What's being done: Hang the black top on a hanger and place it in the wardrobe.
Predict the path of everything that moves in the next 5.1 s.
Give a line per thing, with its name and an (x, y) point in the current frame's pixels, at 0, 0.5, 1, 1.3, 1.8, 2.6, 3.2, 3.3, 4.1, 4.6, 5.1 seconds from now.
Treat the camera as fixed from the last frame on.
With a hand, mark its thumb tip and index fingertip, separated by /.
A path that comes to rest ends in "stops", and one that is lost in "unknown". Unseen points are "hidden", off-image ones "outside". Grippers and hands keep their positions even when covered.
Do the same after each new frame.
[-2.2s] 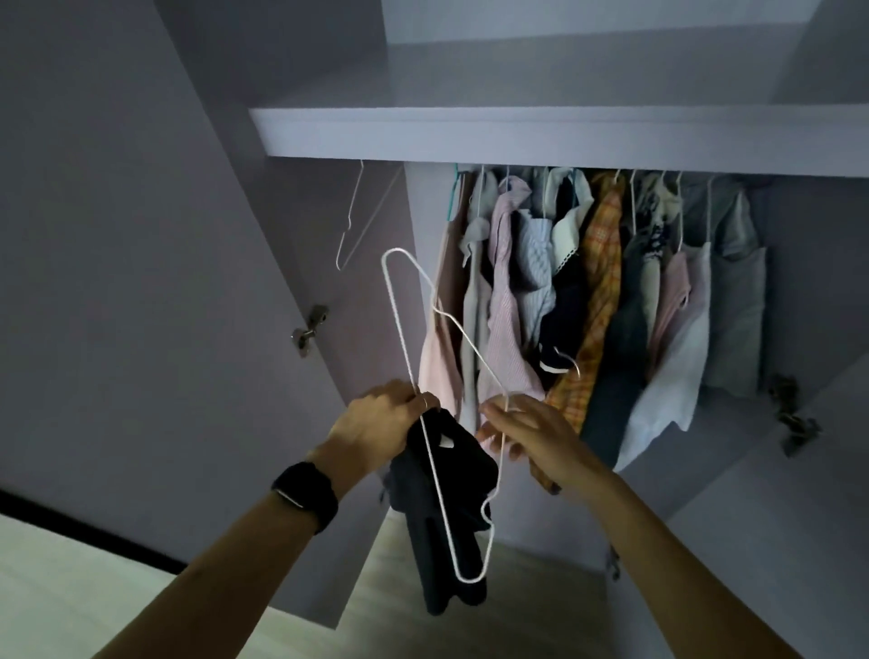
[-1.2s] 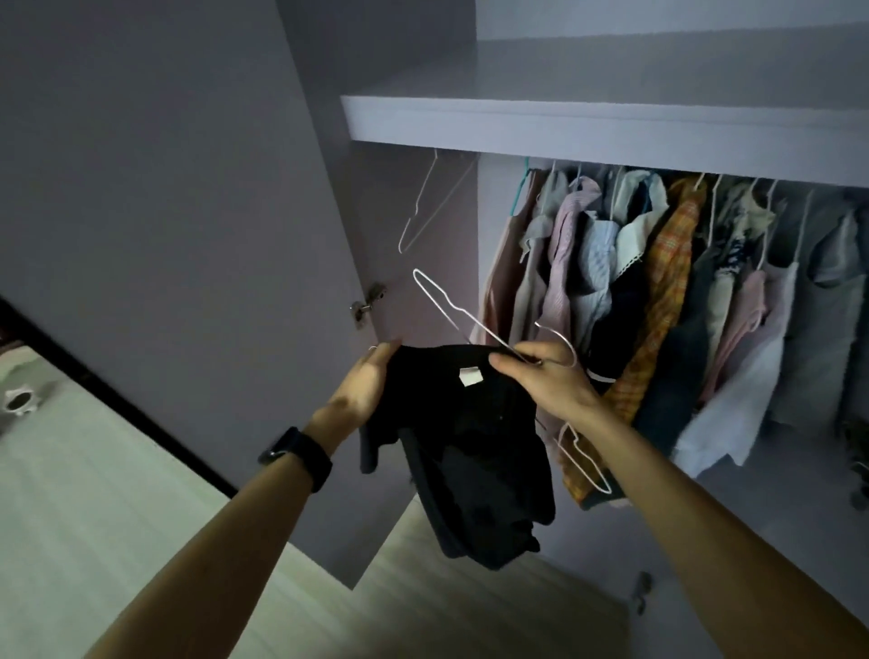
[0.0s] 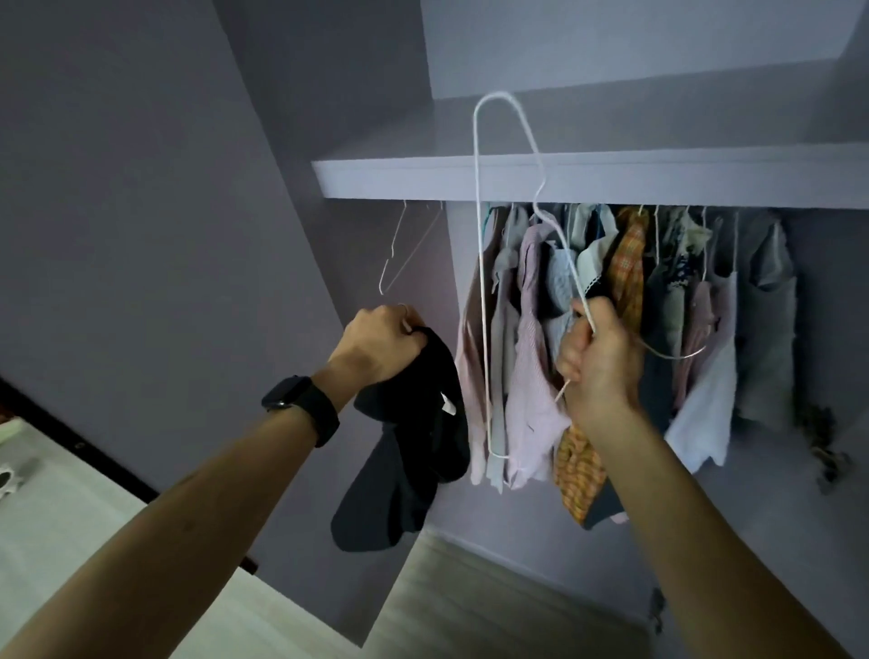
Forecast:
black top: (411, 435) (441, 391) (451, 398) (468, 399) (386, 444) (370, 402) (384, 427) (395, 437) (406, 429) (391, 454) (406, 451)
white wire hanger: (530, 306) (463, 339) (458, 303) (449, 307) (397, 350) (366, 329) (360, 355) (358, 350) (377, 376) (367, 373) (384, 370)
left hand: (418, 332)/(425, 330) (337, 261)/(344, 265) (359, 293)/(353, 292) (413, 307)/(400, 291) (368, 319)/(366, 328) (361, 295)/(360, 306) (358, 330)/(353, 340) (359, 321)/(356, 336) (378, 346)/(376, 357) (368, 345)/(365, 360) (386, 341)/(382, 352)
right hand: (578, 302)/(572, 321) (499, 320)/(500, 348) (441, 265)/(473, 279) (423, 251)/(458, 281) (471, 333)/(487, 356) (481, 319)/(476, 301) (506, 309)/(499, 306) (510, 313)/(496, 306) (473, 306)/(465, 301) (513, 361)/(507, 360) (490, 376)/(482, 364)

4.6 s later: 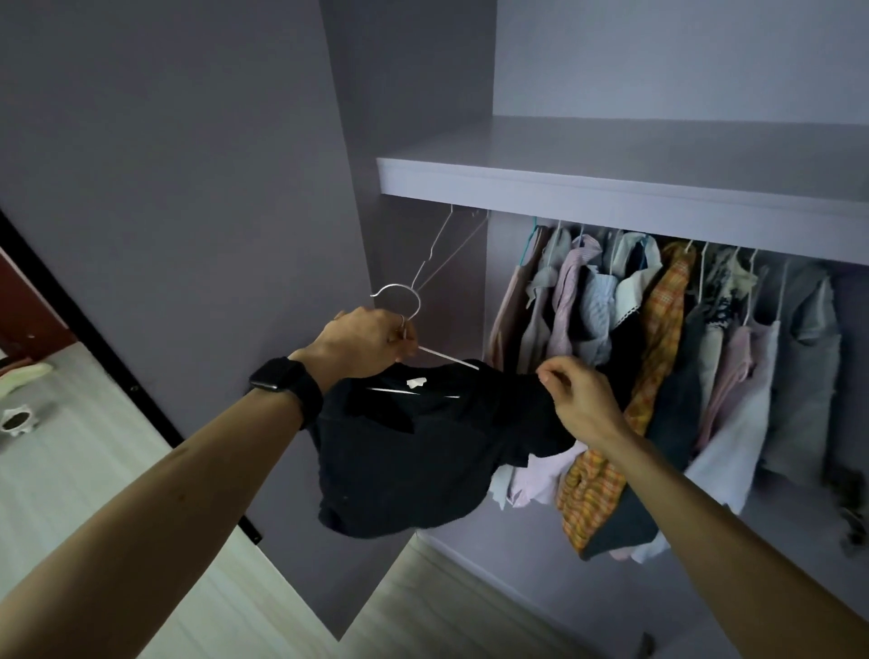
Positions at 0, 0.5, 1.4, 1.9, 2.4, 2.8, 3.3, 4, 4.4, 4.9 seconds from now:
black top: (421, 448) (438, 448) (435, 424) (417, 369) (476, 298) (476, 314) (460, 289) (460, 289) (460, 289) hidden
white wire hanger: (407, 367) (424, 367) (431, 337) (447, 298) (514, 222) (504, 243) (480, 232) (480, 232) hidden hidden
left hand: (411, 341)/(407, 355) (428, 340)/(424, 350) (420, 304)/(424, 287) (379, 292)/(385, 254) (384, 293)/(389, 262) (379, 301)/(383, 268) (402, 337)/(409, 304) (526, 400)/(540, 372) (660, 488)/(704, 476) unknown
right hand: (546, 377)/(540, 376) (524, 388)/(517, 376) (469, 384)/(484, 393) (455, 327)/(456, 339) (494, 260)/(510, 255) (487, 274)/(493, 286) (466, 344)/(466, 329) (586, 427)/(588, 411) (708, 588)/(728, 577) unknown

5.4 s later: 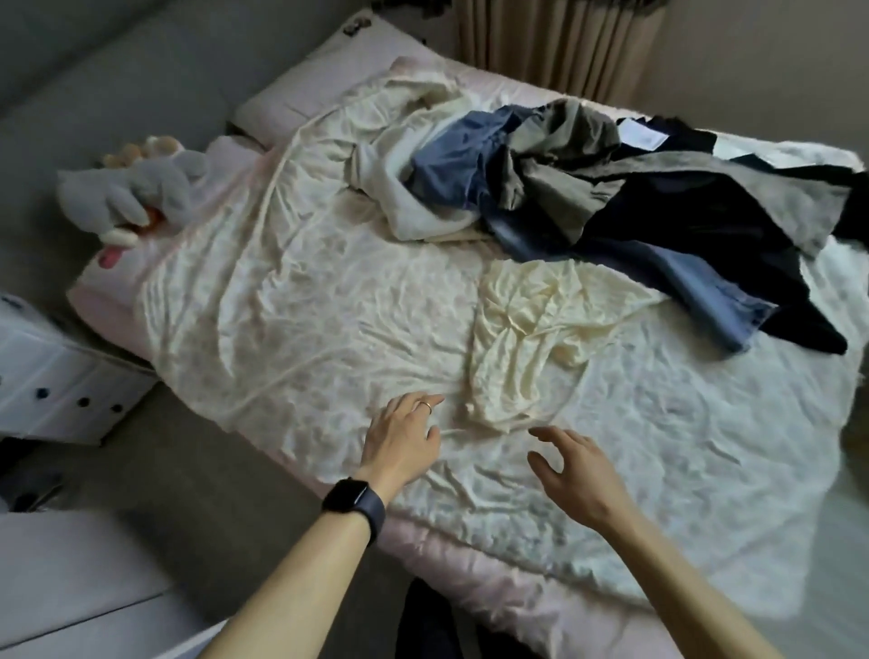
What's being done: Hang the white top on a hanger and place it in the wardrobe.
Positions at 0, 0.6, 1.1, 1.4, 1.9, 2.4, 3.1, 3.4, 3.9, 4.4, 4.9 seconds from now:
white top with brown decorations: (543, 326) (539, 319) (543, 293) (579, 285) (498, 305) (500, 256) (532, 301) (472, 399) (471, 368) (498, 370) (477, 441)
left hand: (433, 421)/(439, 391) (416, 411)/(422, 384) (503, 323)/(505, 284) (546, 149)/(535, 174) outside outside (475, 273)/(452, 287) (492, 277)/(470, 264) (423, 318)/(415, 277) (491, 360)/(477, 357) (412, 418)/(448, 405)
right hand: (530, 456)/(529, 431) (508, 412)/(505, 408) (514, 293)/(518, 302) (620, 110)/(622, 149) (631, 191)/(638, 233) (491, 162)/(599, 108) (652, 61)/(661, 79) (532, 312)/(543, 223) (496, 266)/(489, 253) (554, 251)/(541, 230) (516, 413)/(517, 398)

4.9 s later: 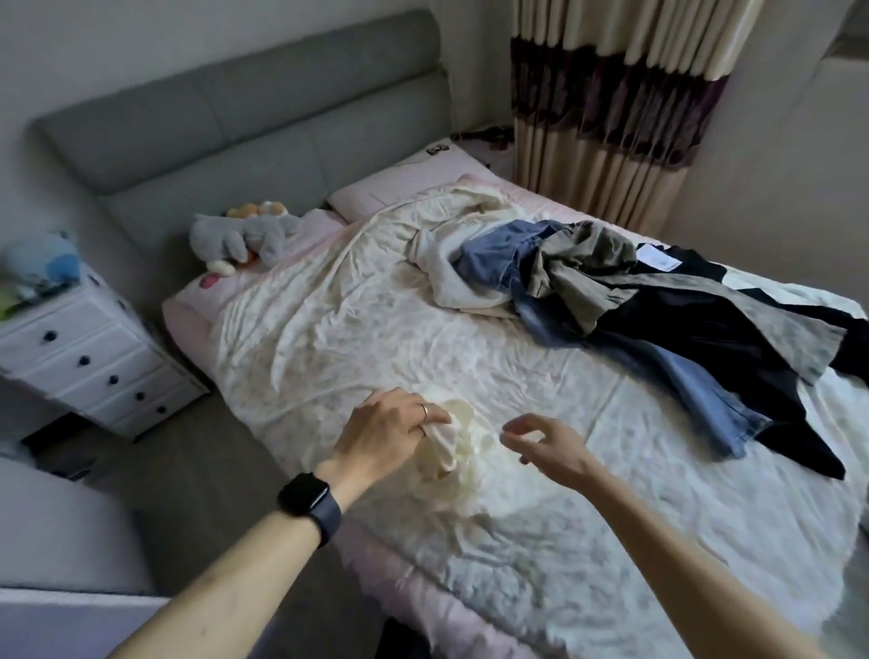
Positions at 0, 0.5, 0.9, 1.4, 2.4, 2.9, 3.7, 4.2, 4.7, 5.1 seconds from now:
white top with brown decorations: (464, 462) (423, 538) (321, 550) outside outside outside hidden hidden hidden hidden
left hand: (414, 426)/(444, 418) (321, 548)/(353, 532) (301, 544)/(271, 501) outside unknown
right hand: (499, 441)/(502, 432) (442, 470)/(440, 465) (302, 477)/(292, 482) (214, 602)/(233, 588) outside outside unknown

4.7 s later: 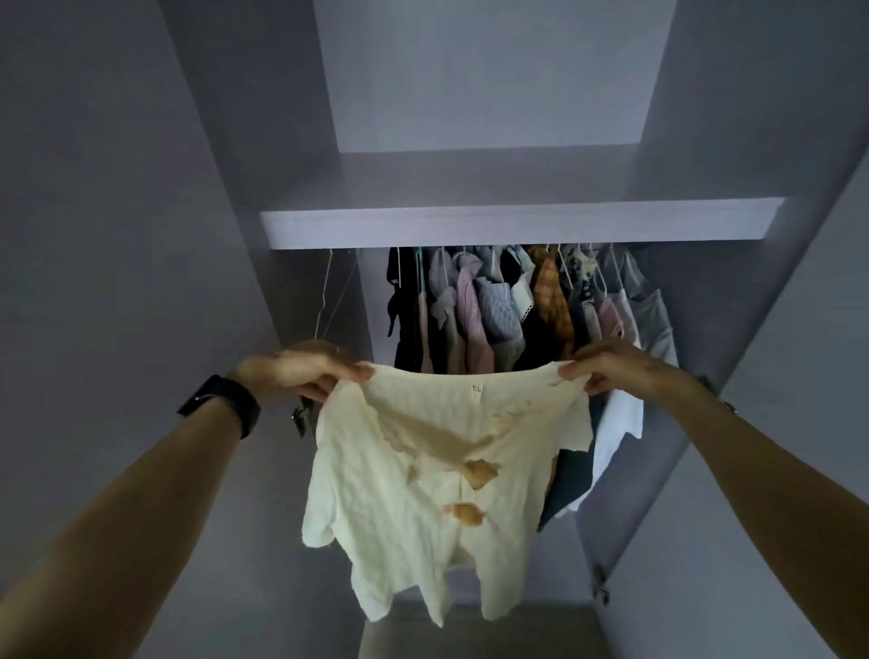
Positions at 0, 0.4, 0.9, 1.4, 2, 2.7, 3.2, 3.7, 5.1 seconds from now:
white top with brown decorations: (441, 482) (433, 472) (420, 461) (354, 463) (298, 477) (292, 481) (442, 508) (509, 546) (443, 461)
white wire hanger: (333, 292) (333, 292) (333, 292) (333, 292) (333, 286) (354, 325) (424, 389) (480, 407) (443, 347)
left hand: (372, 378)/(370, 379) (361, 367)/(359, 365) (311, 359)/(304, 361) (236, 394)/(241, 359) (256, 364)/(260, 324) (253, 379)/(252, 375) (410, 412)/(413, 418) (454, 428)/(456, 425) (329, 310)/(333, 321)
right hand: (561, 377)/(561, 377) (552, 395)/(549, 385) (489, 394)/(511, 392) (382, 385)/(381, 374) (321, 314)/(333, 312) (388, 347)/(384, 360) (510, 432)/(544, 457) (496, 334)/(482, 369) (445, 317)/(479, 327)

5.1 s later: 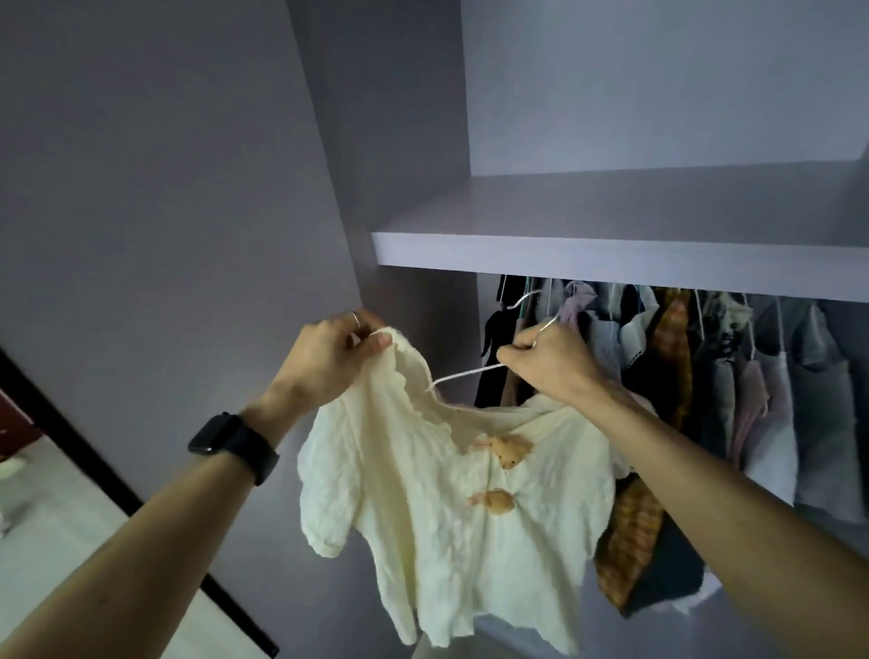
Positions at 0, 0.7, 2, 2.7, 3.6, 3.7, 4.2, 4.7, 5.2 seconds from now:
white top with brown decorations: (462, 496) (474, 479) (438, 483) (468, 484) (508, 528) (506, 547) (433, 463) (456, 386) (444, 404)
white wire hanger: (500, 380) (506, 368) (433, 375) (437, 385) (470, 419) (473, 411) (446, 343) (464, 290) (446, 298)
left hand: (385, 329)/(386, 338) (403, 391)/(394, 377) (439, 338)/(445, 357) (447, 343)/(451, 360) (476, 376)/(469, 374) (465, 393)/(452, 373) (360, 359)/(364, 316) (371, 363)/(376, 325) (366, 366)/(369, 328)
right hand: (506, 351)/(540, 367) (498, 331)/(532, 341) (514, 378)/(530, 363) (529, 358)/(542, 384) (520, 458)/(538, 470) (509, 460)/(528, 474) (445, 370)/(446, 374) (459, 312)/(469, 305) (437, 317)/(452, 320)

